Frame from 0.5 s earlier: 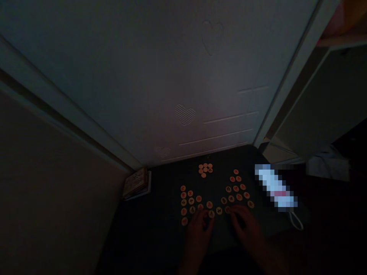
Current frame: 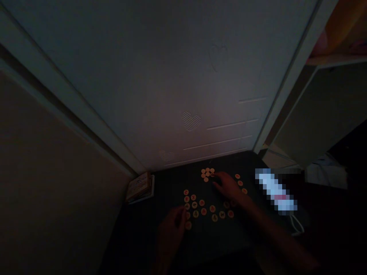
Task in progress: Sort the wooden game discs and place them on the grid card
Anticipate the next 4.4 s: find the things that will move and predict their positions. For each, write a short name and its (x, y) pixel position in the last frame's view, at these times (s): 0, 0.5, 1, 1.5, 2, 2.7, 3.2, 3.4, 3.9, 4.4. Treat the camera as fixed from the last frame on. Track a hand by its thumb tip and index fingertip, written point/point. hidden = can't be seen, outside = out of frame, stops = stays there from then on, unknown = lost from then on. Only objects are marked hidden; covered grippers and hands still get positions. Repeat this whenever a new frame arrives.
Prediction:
round wooden game disc: (213, 175) (224, 192) (238, 214) (241, 214) (238, 212) stops
round wooden game disc: (206, 180) (206, 180) (207, 179) (207, 179) (208, 173) (202, 174) (205, 182) (202, 185) (203, 221) (205, 222)
left hand: (186, 213)/(186, 209) (198, 187)/(200, 187) (208, 184)/(208, 179) (208, 186)/(210, 182) (210, 176)/(209, 174) (200, 174)/(204, 174) (206, 183)/(205, 177) (204, 188)/(203, 184) (206, 223)/(209, 220) (208, 222)/(208, 218)

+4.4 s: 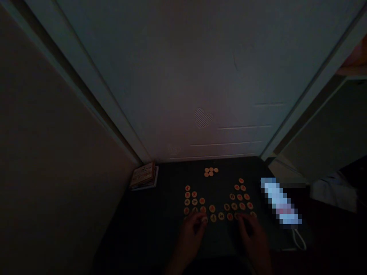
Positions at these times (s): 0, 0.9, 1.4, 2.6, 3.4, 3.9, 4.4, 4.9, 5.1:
round wooden game disc: (206, 174) (206, 174) (206, 174) (207, 174) (205, 176) (205, 184) (196, 213) (196, 219) (195, 220)
left hand: (206, 221)/(207, 217) (204, 225)/(207, 224) (179, 216)/(180, 216) (210, 176)/(208, 171) (205, 175)/(206, 172) (208, 183)/(207, 181) (198, 214)/(197, 216) (196, 219)/(195, 220) (194, 219)/(194, 218)
right hand: (239, 220)/(237, 217) (211, 232)/(207, 224) (207, 225)/(203, 221) (241, 220)/(239, 217) (242, 220)/(241, 217) stops

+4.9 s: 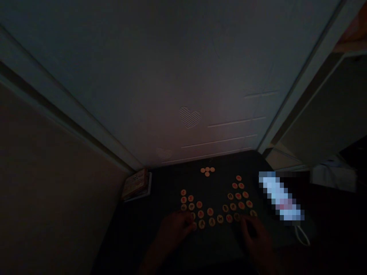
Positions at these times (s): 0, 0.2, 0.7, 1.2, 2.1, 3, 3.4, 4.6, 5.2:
round wooden game disc: (207, 174) (207, 174) (207, 174) (206, 175) (223, 225) (228, 230) (245, 222) (247, 216) (246, 216)
left hand: (193, 226)/(193, 226) (192, 226)/(192, 225) (200, 185)/(201, 182) (208, 182)/(209, 181) (223, 226)/(225, 224) (172, 230)/(174, 227) (166, 218)/(168, 214) stops
right hand: (243, 223)/(241, 219) (243, 223)/(241, 220) (245, 223)/(244, 220) (246, 222)/(244, 218) (224, 232)/(220, 222) (229, 239)/(228, 230) (246, 231)/(246, 222) (248, 222)/(249, 215) (254, 219)/(254, 213)

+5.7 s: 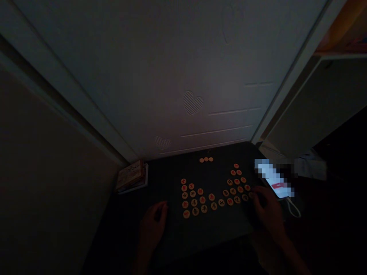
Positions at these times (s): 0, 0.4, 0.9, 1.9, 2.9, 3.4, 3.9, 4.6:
round wooden game disc: (211, 160) (211, 160) (210, 161) (224, 208) (225, 213) stops
round wooden game disc: (202, 160) (202, 160) (202, 160) (202, 160) (202, 160) (202, 160) (197, 162) (166, 177)
left hand: (166, 206)/(166, 204) (166, 207)/(167, 204) (165, 207)/(166, 204) (166, 206)/(167, 204) (167, 205)/(167, 202) (200, 169)/(201, 162) (201, 162)/(201, 163) (166, 174)/(169, 172)
right hand: (254, 195)/(253, 190) (215, 169)/(214, 159) (212, 166)/(209, 161) (226, 207)/(222, 205) (232, 211)/(230, 213) (244, 213)/(241, 225) unknown

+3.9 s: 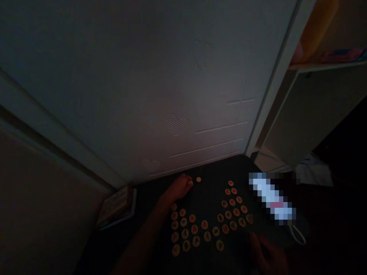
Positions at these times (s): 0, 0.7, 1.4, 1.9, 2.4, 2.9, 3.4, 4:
round wooden game disc: (190, 183) (154, 205) (175, 206) (182, 210) (184, 224) (171, 268) (180, 267) (179, 267)
round wooden game disc: (198, 180) (198, 180) (200, 199) (199, 206) (203, 208) (240, 233) (259, 233) (257, 231)
left hand: (194, 183)/(194, 183) (154, 202)/(159, 199) (176, 207)/(179, 198) (184, 213)/(186, 202) (185, 224)/(186, 216) (173, 266)/(174, 259) (178, 266)/(174, 265) (175, 264)/(169, 260)

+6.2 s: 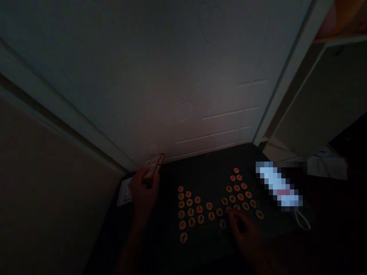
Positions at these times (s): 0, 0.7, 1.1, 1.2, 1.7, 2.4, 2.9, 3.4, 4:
small printed game box: (153, 168) (201, 162) stops
folded white card with red grid: (127, 192) (127, 192) (127, 192) (127, 192) (129, 189) (207, 186) (208, 184) stops
left hand: (164, 174)/(156, 166) (205, 174)/(203, 163) (194, 175)/(191, 165) (170, 179)/(166, 171) (140, 198)/(140, 196) (213, 197)/(215, 195) (214, 198)/(217, 195) (187, 184)/(188, 181) (196, 183)/(196, 185)
right hand: (230, 217)/(228, 215) (232, 215)/(228, 213) (232, 214)/(229, 213) (231, 216)/(229, 213) (230, 216)/(229, 214) (236, 212)/(233, 212) (236, 211)/(233, 211) (233, 213)/(229, 211) (218, 175)/(218, 174)

